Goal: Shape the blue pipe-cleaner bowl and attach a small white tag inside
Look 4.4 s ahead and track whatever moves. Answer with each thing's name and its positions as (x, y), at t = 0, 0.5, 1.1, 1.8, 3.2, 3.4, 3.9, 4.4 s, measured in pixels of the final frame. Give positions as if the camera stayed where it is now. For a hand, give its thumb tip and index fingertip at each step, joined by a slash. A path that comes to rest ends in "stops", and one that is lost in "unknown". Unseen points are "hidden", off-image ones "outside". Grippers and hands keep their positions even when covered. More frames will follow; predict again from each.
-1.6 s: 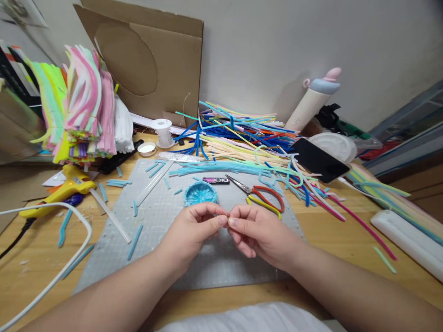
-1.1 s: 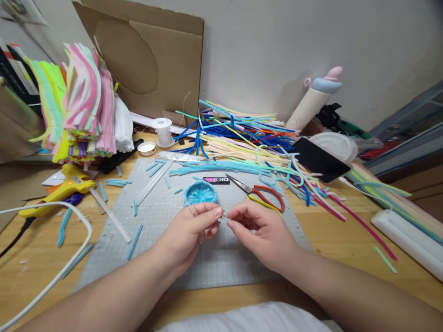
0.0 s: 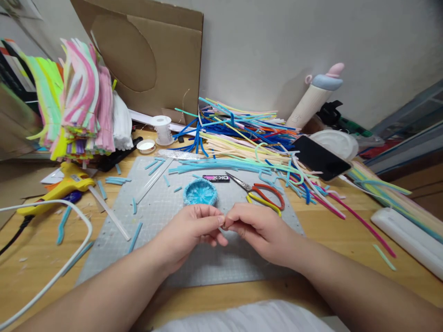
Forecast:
thin string with small metal charm: (224, 227) (228, 226) (228, 222) (226, 217) stops
left hand: (235, 219)/(226, 228) (235, 224)/(227, 229) (235, 224)/(231, 229) (232, 214)/(223, 223) (223, 216)/(226, 215) (221, 217)/(226, 218) (221, 222)/(227, 220) (221, 220)/(223, 221)
right hand: (232, 226)/(228, 235) (230, 227)/(230, 228) (229, 227)/(222, 225) (231, 220)/(228, 215) (238, 217)/(233, 221) (237, 218)/(232, 223) stops

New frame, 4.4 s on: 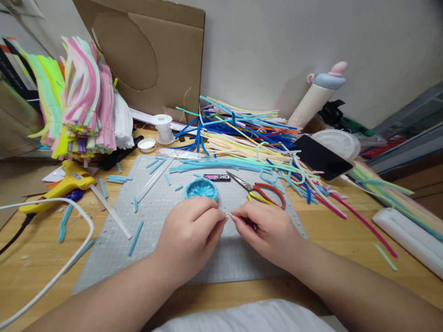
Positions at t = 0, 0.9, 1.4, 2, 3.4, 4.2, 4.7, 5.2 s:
thin string with small metal charm: (228, 215) (229, 213) (230, 220) (230, 227) (231, 216) (227, 214) stops
left hand: (222, 219)/(224, 220) (223, 217)/(228, 213) (232, 218)/(226, 228) (235, 225)/(225, 234) (233, 216)/(227, 222) (230, 211)/(224, 215) stops
right hand: (236, 218)/(231, 223) (236, 216)/(235, 224) (235, 219)/(228, 223) (233, 223)/(229, 229) (241, 217)/(236, 215) (240, 224)/(227, 220) (237, 224)/(226, 224) (235, 224)/(224, 224)

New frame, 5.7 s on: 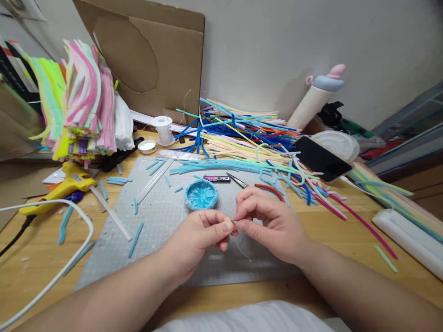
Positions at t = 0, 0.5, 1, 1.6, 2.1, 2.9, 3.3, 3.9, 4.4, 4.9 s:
thin string with small metal charm: (235, 225) (236, 228) (236, 233) (238, 239) (236, 238) (233, 229) (227, 215) (226, 214) (226, 219) (228, 232)
left hand: (239, 223)/(236, 235) (242, 227)/(234, 238) (241, 229)/(237, 242) (242, 236)/(238, 250) (243, 236)/(237, 245) (240, 229)/(232, 237) (235, 215)/(229, 224) (229, 207)/(223, 212) (230, 212)/(225, 220) (236, 221)/(231, 233)
right hand: (237, 222)/(237, 224) (238, 228)/(240, 229) (241, 233)/(244, 236) (243, 237)/(246, 240) (239, 233)/(242, 237) (234, 225)/(236, 226) (226, 223)/(226, 231) (228, 222)/(229, 217) (231, 224)/(230, 230) (234, 232)/(234, 240)

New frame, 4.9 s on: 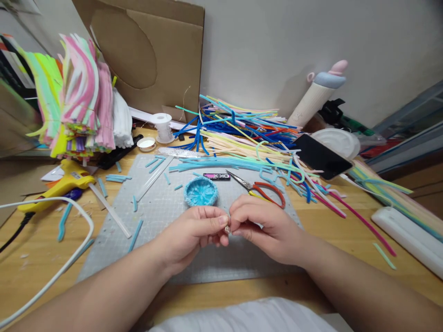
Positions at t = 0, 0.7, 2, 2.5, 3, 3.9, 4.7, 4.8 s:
thin string with small metal charm: (227, 229) (228, 243) (230, 221) (229, 220) (227, 220) (231, 213) stops
left hand: (235, 218)/(230, 230) (239, 236)/(230, 244) (237, 217)/(230, 223) (234, 221)/(230, 229) (233, 211)/(234, 223) (226, 213)/(225, 215) (227, 215)/(225, 224) (227, 215)/(225, 223)
right hand: (234, 229)/(233, 237) (229, 247)/(232, 234) (235, 220)/(236, 225) (236, 221)/(226, 222) (237, 221)/(232, 225) (241, 220)/(237, 221) (242, 220)/(242, 227) (241, 219)/(242, 226)

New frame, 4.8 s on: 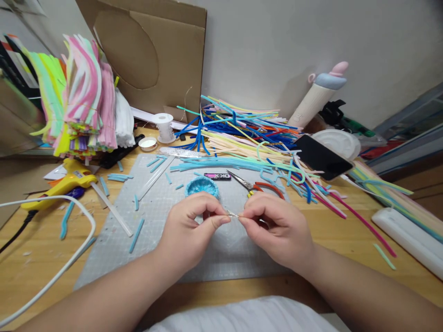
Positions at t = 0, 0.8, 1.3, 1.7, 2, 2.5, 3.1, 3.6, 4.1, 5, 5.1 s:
thin string with small metal charm: (233, 215) (231, 218) (232, 225) (231, 226) (232, 221) (232, 223) (229, 209) (227, 212) (225, 215) (235, 222) (236, 225)
left hand: (228, 214)/(226, 222) (235, 222)/(228, 228) (236, 229)/(231, 234) (232, 232)/(229, 235) (237, 225)/(229, 229) (236, 224)/(229, 228) (230, 208)/(226, 213) (230, 207)/(226, 213) (229, 206)/(225, 210) (243, 223)/(235, 232) (244, 226)/(234, 237)
right hand: (243, 218)/(244, 225) (235, 218)/(231, 220) (237, 225)/(232, 230) (237, 226)/(233, 230) (238, 222)/(237, 224) (237, 222)/(237, 228) (237, 215)/(232, 212) (234, 219)/(225, 216) (231, 220)/(227, 222) (238, 218)/(238, 223) (238, 222)/(239, 226)

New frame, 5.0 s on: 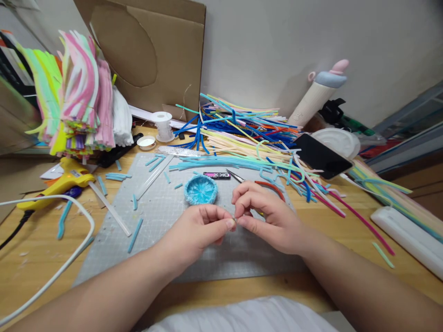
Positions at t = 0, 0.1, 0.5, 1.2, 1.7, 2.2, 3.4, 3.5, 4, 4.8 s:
thin string with small metal charm: (235, 221) (235, 224) (235, 226) (233, 223) (224, 210) (224, 213) (229, 217) stops
left hand: (242, 223)/(234, 232) (243, 226)/(233, 236) (243, 228)/(234, 238) (240, 224)/(231, 231) (228, 202)/(226, 211) (228, 206)/(227, 211) (231, 209)/(226, 221) (232, 210)/(225, 224) (237, 215)/(231, 229) (233, 214)/(226, 227)
right hand: (238, 218)/(237, 222) (238, 222)/(239, 225) (238, 220)/(239, 228) (237, 216)/(240, 223) (226, 219)/(230, 215) (235, 219)/(227, 225) (234, 217)/(235, 220) (233, 217)/(235, 221) (233, 220)/(234, 221) (233, 226)/(232, 226)

